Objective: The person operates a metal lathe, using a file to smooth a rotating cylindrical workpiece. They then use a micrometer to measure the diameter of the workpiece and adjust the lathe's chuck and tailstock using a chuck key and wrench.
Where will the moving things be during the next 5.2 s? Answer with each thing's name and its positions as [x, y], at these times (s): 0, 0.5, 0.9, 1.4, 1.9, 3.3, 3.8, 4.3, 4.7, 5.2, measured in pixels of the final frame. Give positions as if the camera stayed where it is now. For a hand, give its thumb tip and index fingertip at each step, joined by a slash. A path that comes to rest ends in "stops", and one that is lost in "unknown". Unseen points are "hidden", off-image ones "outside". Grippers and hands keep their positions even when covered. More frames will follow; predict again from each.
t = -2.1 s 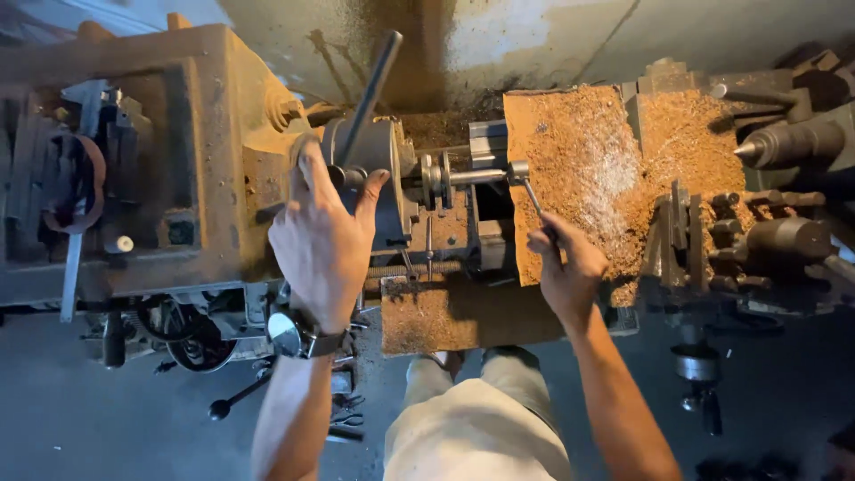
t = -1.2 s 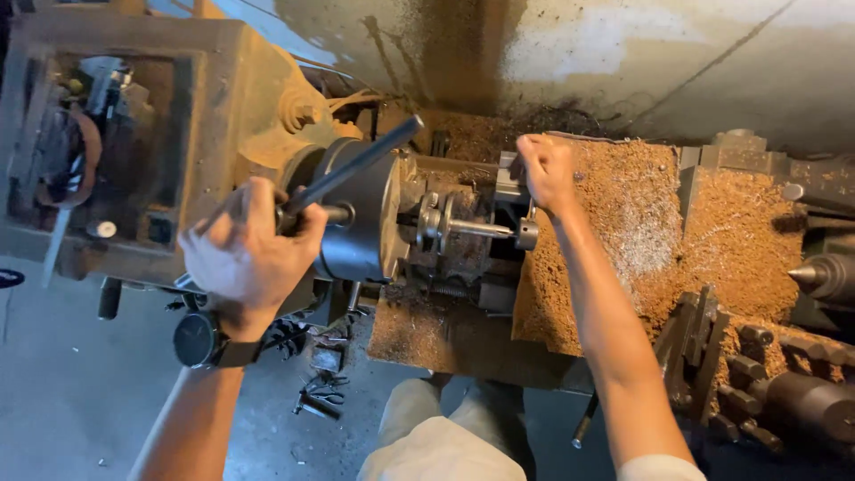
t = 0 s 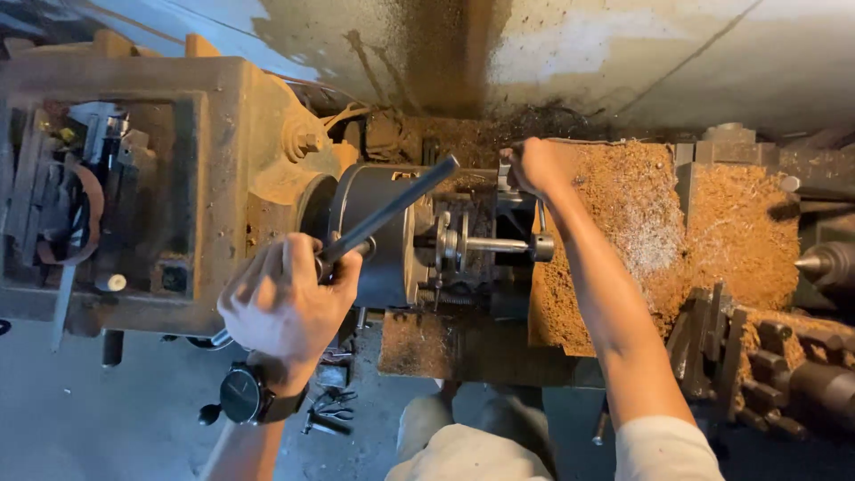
round die holder with steel handle: [541, 220] [540, 271] [548, 288] [540, 217] [544, 287] [542, 294] [553, 213] [535, 253] [547, 300] [544, 209]
T-handle chuck key: [325, 259] [329, 241] [329, 244] [322, 252] [327, 238] [337, 246] [335, 259] [329, 248] [335, 242] [326, 249]
left hand: [344, 231]/[311, 263] [338, 225]/[311, 245] [342, 223]/[312, 249] [325, 233]/[306, 253] [334, 225]/[310, 244] [344, 231]/[318, 253] [344, 238]/[316, 260] [341, 231]/[317, 249] [346, 227]/[319, 243] [339, 230]/[312, 253]
right hand: [510, 136]/[516, 142] [548, 282]/[521, 293] [550, 316]/[559, 292] [513, 134]/[523, 138] [552, 317]/[535, 301] [557, 350]/[569, 314] [537, 101]/[547, 118] [543, 225]/[523, 253] [575, 342]/[591, 305] [520, 123]/[529, 132]

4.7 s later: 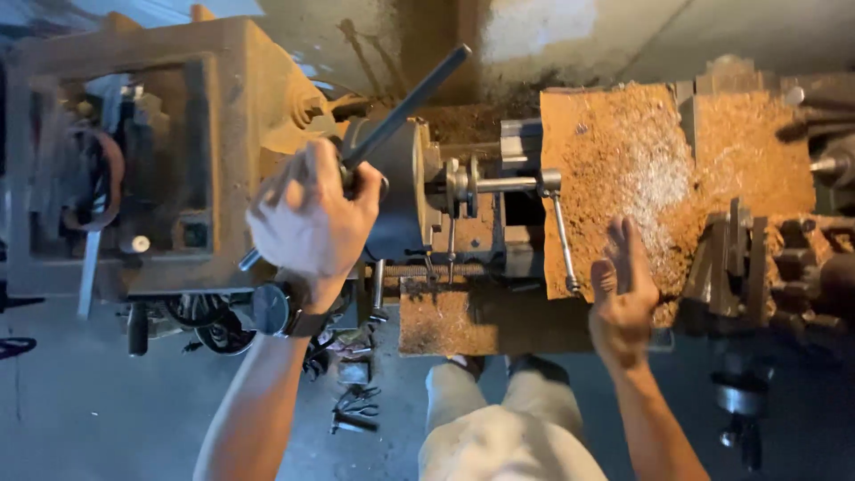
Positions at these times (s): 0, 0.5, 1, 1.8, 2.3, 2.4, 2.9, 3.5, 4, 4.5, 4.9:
round die holder with steel handle: [560, 224] [547, 161] [542, 216] [549, 154] [555, 223] [556, 219] [549, 153] [557, 217] [542, 164] [544, 226] [544, 162]
T-handle chuck key: [345, 168] [333, 191] [334, 181] [331, 195] [333, 178] [334, 179] [329, 193] [345, 173] [331, 198] [338, 180] [333, 187]
left hand: [354, 154]/[330, 168] [348, 163]/[324, 185] [348, 155]/[324, 177] [343, 160]/[321, 190] [346, 159]/[319, 183] [346, 159]/[320, 183] [344, 154]/[323, 181] [358, 151]/[331, 172] [343, 162]/[324, 187] stops
right hand: [593, 258]/[605, 224] [514, 75]/[523, 84] [550, 198]/[523, 227] [525, 58]/[517, 58] [562, 271]/[553, 249] [556, 270]/[571, 235] [508, 62]/[508, 64] [560, 278]/[575, 233] [504, 82]/[515, 90] [553, 239]/[529, 253] [526, 114]/[530, 99]

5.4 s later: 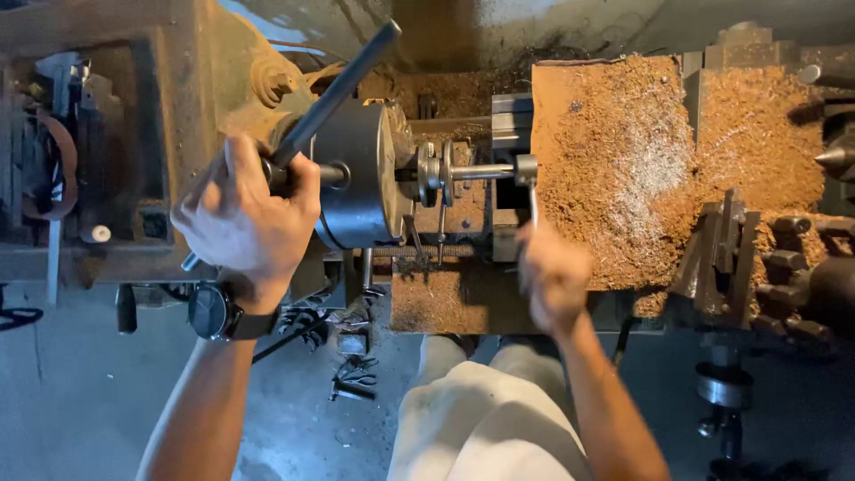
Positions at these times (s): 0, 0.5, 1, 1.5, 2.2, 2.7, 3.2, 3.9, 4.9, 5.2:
round die holder with steel handle: [532, 198] [522, 149] [531, 191] [527, 200] [534, 181] [534, 213] [531, 126] [533, 213] [538, 131] [536, 206]
T-handle chuck key: [278, 163] [269, 190] [273, 164] [298, 190] [289, 204] stops
left hand: [283, 151]/[262, 175] [279, 163]/[258, 192] [283, 155]/[263, 175] [365, 229]/[327, 199] [530, 204]/[518, 183] [537, 196]/[549, 184] [523, 182]/[545, 182] [530, 198]/[538, 192] [530, 189]/[548, 187] [541, 177]/[556, 165]
right hand: [537, 230]/[529, 246] [508, 117]/[546, 72] [527, 215]/[526, 228] [518, 214]/[530, 188] [562, 143]/[532, 147] [548, 262]/[539, 264] [566, 53]/[534, 53] [529, 262]/[531, 254] [597, 107]/[570, 94] [570, 224]/[547, 230]

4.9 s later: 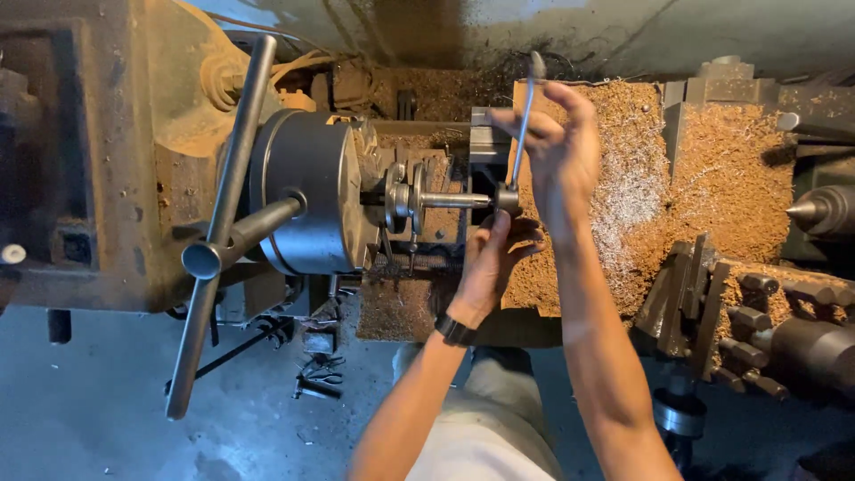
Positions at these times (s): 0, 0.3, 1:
round die holder with steel handle: [517, 154] [509, 231] [507, 240]
left hand: [504, 213]/[522, 211] [515, 204]/[532, 191] [510, 227]/[524, 223]
right hand: [580, 137]/[553, 118] [541, 253]/[518, 255] [548, 208]/[532, 212]

